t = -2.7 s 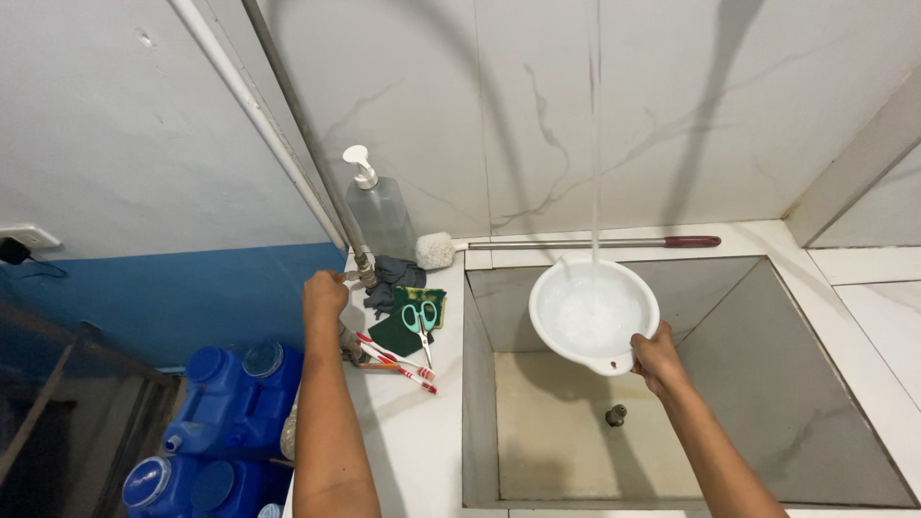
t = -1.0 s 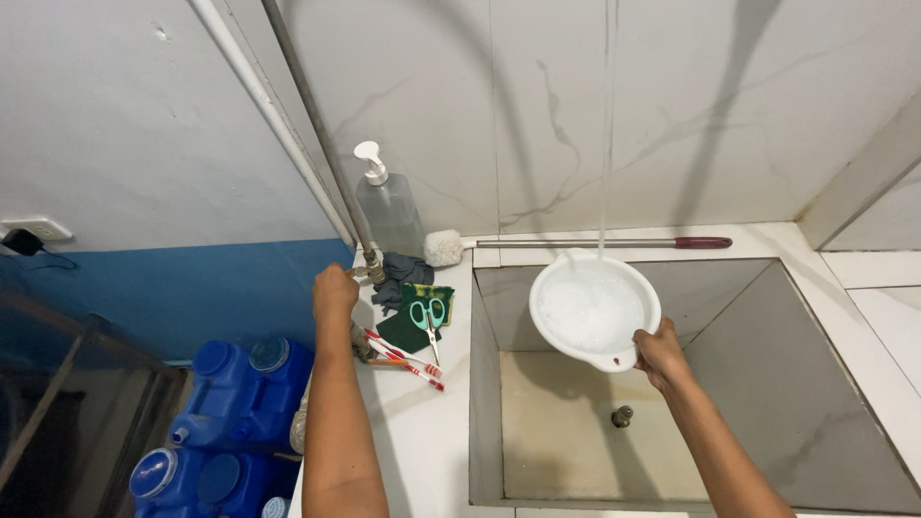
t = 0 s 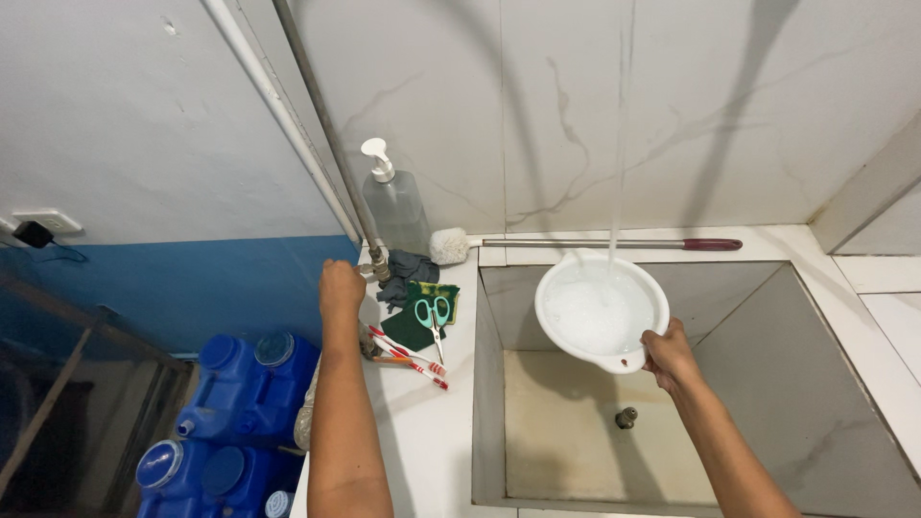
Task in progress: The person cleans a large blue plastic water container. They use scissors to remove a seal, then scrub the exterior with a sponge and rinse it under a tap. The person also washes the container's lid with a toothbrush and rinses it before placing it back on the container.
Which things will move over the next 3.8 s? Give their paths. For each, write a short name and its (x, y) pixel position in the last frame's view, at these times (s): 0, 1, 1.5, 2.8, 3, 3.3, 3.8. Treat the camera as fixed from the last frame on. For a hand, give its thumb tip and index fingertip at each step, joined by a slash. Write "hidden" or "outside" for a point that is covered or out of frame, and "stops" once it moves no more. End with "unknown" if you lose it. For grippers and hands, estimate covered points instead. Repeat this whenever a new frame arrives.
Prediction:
white plastic basin: (602, 309) (535, 377) (461, 413) (441, 421) stops
clear soap bottle: (396, 213) (403, 201) (403, 189) outside outside outside outside
white soap pump: (378, 158) (387, 153) (394, 137) (467, 289) (470, 285) (469, 283) (455, 290)
left hand: (357, 267)/(348, 273) (435, 201)/(368, 202) (432, 190)/(364, 170) outside/(352, 456) outside/(347, 453) outside/(343, 447) (397, 512)/(342, 425)
right hand: (645, 338)/(656, 320) (601, 395)/(605, 369) (522, 429)/(513, 389) (466, 290)/(456, 291) (467, 289)/(458, 290) (467, 286)/(456, 287) (453, 298)/(438, 297)

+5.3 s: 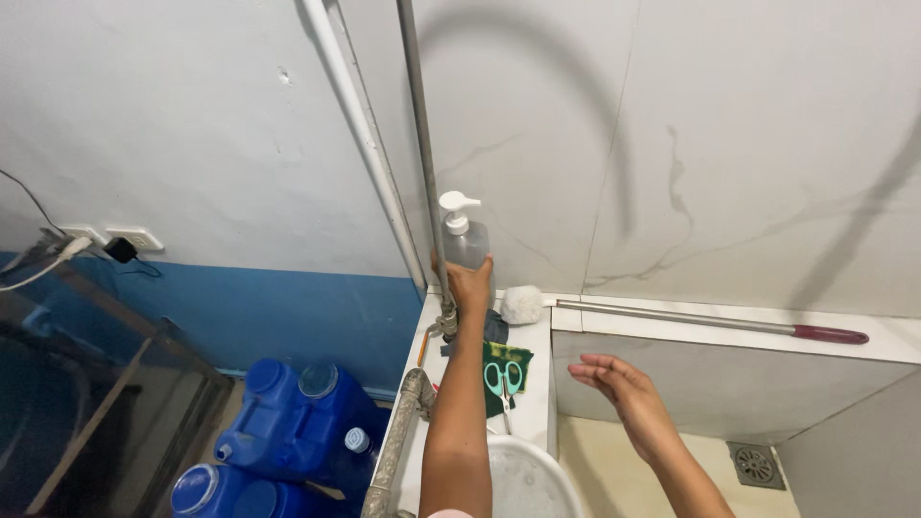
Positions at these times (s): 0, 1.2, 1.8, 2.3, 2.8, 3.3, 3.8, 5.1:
white soap pump: (456, 210) hidden (476, 205) stops
left hand: (495, 255)/(443, 252) outside unknown
right hand: (604, 367)/(583, 357) outside outside outside outside outside outside (788, 466)/(765, 441)

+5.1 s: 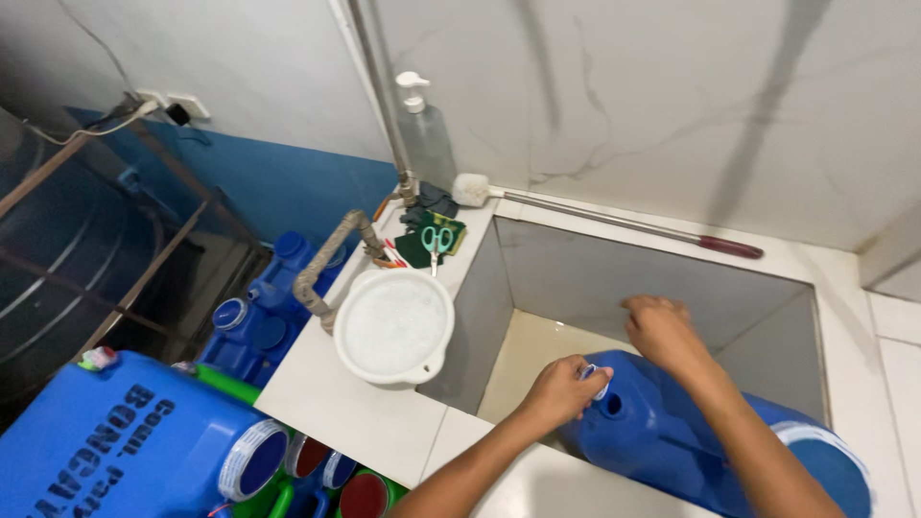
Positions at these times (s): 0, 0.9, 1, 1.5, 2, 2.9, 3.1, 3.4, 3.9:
large blue water container: (691, 439) (691, 439) (691, 439) (691, 439) (691, 439) (691, 439) (691, 439) (593, 390) (523, 378)
small blue cap: (597, 380) (448, 286) (470, 279) (543, 325) (567, 346) (583, 481) (582, 485) (561, 484) (561, 484)
large round blue lid: (823, 472) (823, 472) (823, 472) (823, 472) (823, 472) (823, 472) (823, 472) (653, 411) (552, 383)
mint-handled scissors: (436, 246) (468, 194) (488, 218) (549, 375) (590, 321) (827, 369) (896, 454) (723, 420) (549, 318)
large white plastic seal ring: (820, 466) (820, 466) (820, 466) (820, 466) (820, 466) (820, 466) (820, 466) (652, 413) (539, 388)
left hand: (605, 371)/(588, 387) (444, 283)/(447, 265) (464, 284)/(461, 259) (551, 338)/(548, 306) (544, 346)/(545, 313) (574, 506)/(581, 507) (564, 504)/(581, 503) (575, 461)/(583, 440) (527, 401)/(504, 364)
right hand: (629, 318)/(622, 302) (487, 211)/(497, 203) (507, 245)/(511, 246) (560, 378)/(549, 404) (585, 343)/(594, 329) (814, 365)/(814, 369) (849, 441)/(862, 449) (697, 401)/(720, 398) (547, 315)/(541, 320)

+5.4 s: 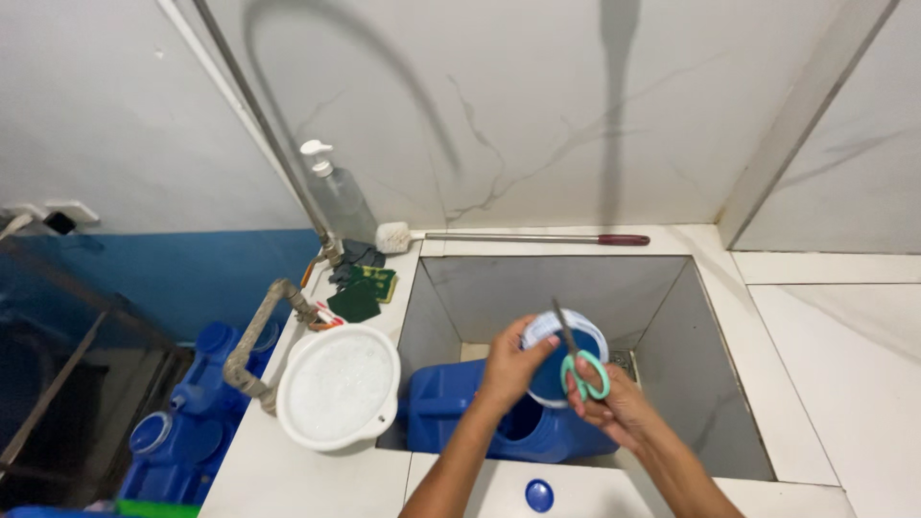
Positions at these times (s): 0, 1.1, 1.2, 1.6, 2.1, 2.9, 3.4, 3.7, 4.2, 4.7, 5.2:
large blue water container: (497, 411) (497, 411) (497, 411) (497, 411) (540, 382) (505, 294) (528, 300) (550, 289) (550, 284) (567, 287) (599, 289)
large round blue lid: (561, 360) (476, 329) (458, 403) (440, 473) (440, 457) stops
mint-handled scissors: (578, 363) (672, 293) (667, 293) (591, 335) (686, 358) (725, 299) (700, 314) (687, 321) (721, 316) (728, 325) (670, 281)
large white plastic seal ring: (563, 345) (636, 323) (626, 401) stops
left hand: (558, 335)/(556, 320) (470, 353)/(461, 339) (445, 430)/(443, 404) outside/(455, 508) (497, 367)/(495, 354) (338, 239)/(335, 248) (359, 241)/(353, 246) (387, 243)/(374, 240) (383, 235)/(378, 238) (406, 247)/(399, 250) (439, 257)/(420, 263)
right hand: (578, 360)/(569, 385) (670, 305)/(684, 298) (659, 308)/(676, 306) (590, 342)/(584, 347) (679, 364)/(686, 372) (748, 322)/(742, 290) (721, 324)/(710, 303) (697, 338)/(714, 331) (745, 336)/(755, 319) (719, 335)/(723, 327) (668, 294)/(674, 290)

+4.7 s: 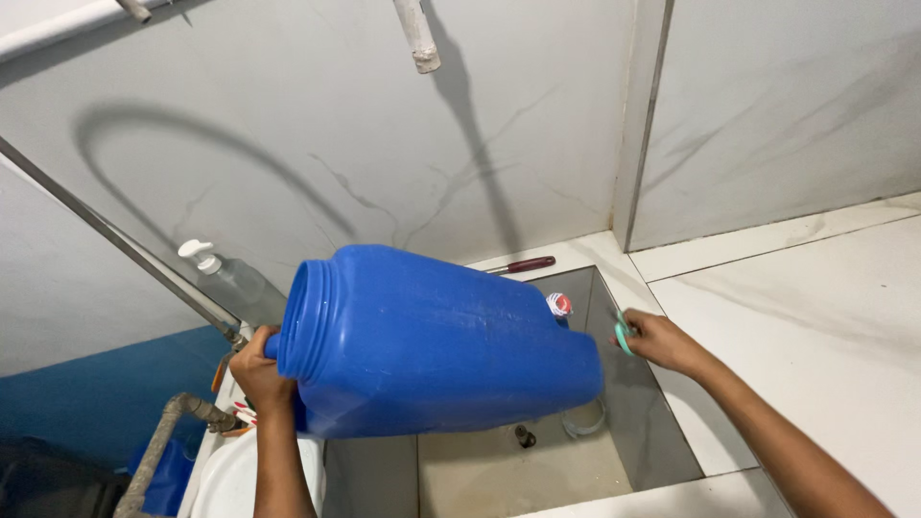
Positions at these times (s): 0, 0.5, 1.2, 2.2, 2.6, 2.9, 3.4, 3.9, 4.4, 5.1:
white plastic basin: (247, 482) (247, 482) (247, 482) (247, 482) (247, 482) (247, 482) (266, 463) (267, 436) (329, 329) (290, 337)
large blue water container: (439, 345) (456, 349) (433, 345) (448, 404) (424, 381) (427, 397) (431, 384) (440, 393) (441, 414) (426, 403)
mint-handled scissors: (622, 329) (569, 295) (584, 316) hidden hidden hidden hidden hidden hidden hidden
yellow and green sponge: (276, 360) (276, 360) (276, 360) (276, 360) (309, 342) (292, 323) (294, 436) (282, 430) (341, 326) (299, 340)
left hand: (291, 330)/(286, 334) (322, 336)/(305, 346) (294, 339)/(281, 348) (431, 397)/(412, 396) (426, 392)/(412, 379) (423, 390)/(414, 379) (430, 395)/(421, 378) (428, 405)/(424, 376) (439, 436)/(440, 411) (427, 411)/(430, 395)
right hand: (615, 341)/(619, 332) (570, 308)/(575, 303) (591, 328)/(593, 333) (396, 347)/(394, 339) (317, 343)/(325, 317) (308, 337)/(310, 324) (305, 415)/(297, 380) (327, 409)/(320, 386) (374, 333)/(374, 315) (329, 342)/(360, 313)

